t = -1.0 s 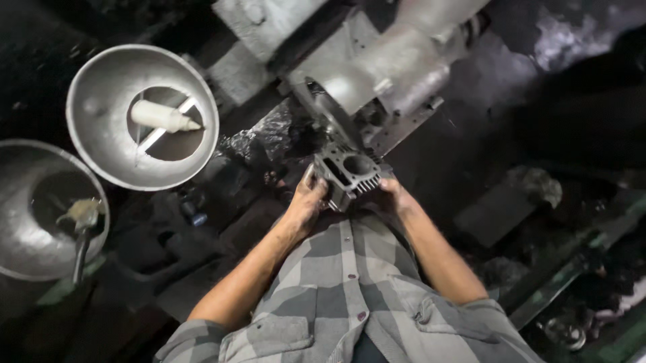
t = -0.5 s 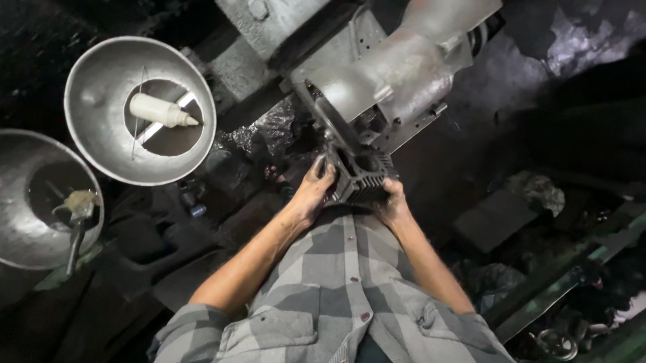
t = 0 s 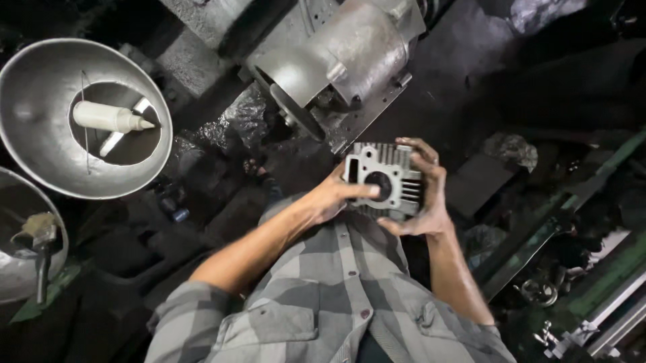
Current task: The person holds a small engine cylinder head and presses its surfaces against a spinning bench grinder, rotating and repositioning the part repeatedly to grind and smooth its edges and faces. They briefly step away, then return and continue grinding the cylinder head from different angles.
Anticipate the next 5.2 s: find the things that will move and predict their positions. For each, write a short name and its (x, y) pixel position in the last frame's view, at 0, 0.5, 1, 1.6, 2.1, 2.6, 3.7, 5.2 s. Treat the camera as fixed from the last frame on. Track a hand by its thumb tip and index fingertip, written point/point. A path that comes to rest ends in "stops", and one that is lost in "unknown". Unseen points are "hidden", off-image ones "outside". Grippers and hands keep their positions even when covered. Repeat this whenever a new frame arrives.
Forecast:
finned metal engine cylinder head: (384, 180) (359, 148) (342, 157) (351, 159) (326, 186) (301, 161) (299, 155) (351, 164)
left hand: (364, 189)/(370, 162) (353, 154)/(357, 143) (339, 165)/(339, 141) (340, 171)/(322, 144) (318, 197)/(303, 169) (304, 182)/(271, 155) (302, 167)/(270, 149) (346, 170)/(327, 141)
right hand: (384, 219)/(419, 153) (356, 165)/(370, 127) (353, 174)/(360, 135) (380, 149)/(362, 135) (352, 186)/(329, 157) (316, 165)/(313, 136) (314, 149)/(315, 134) (371, 161)/(372, 145)

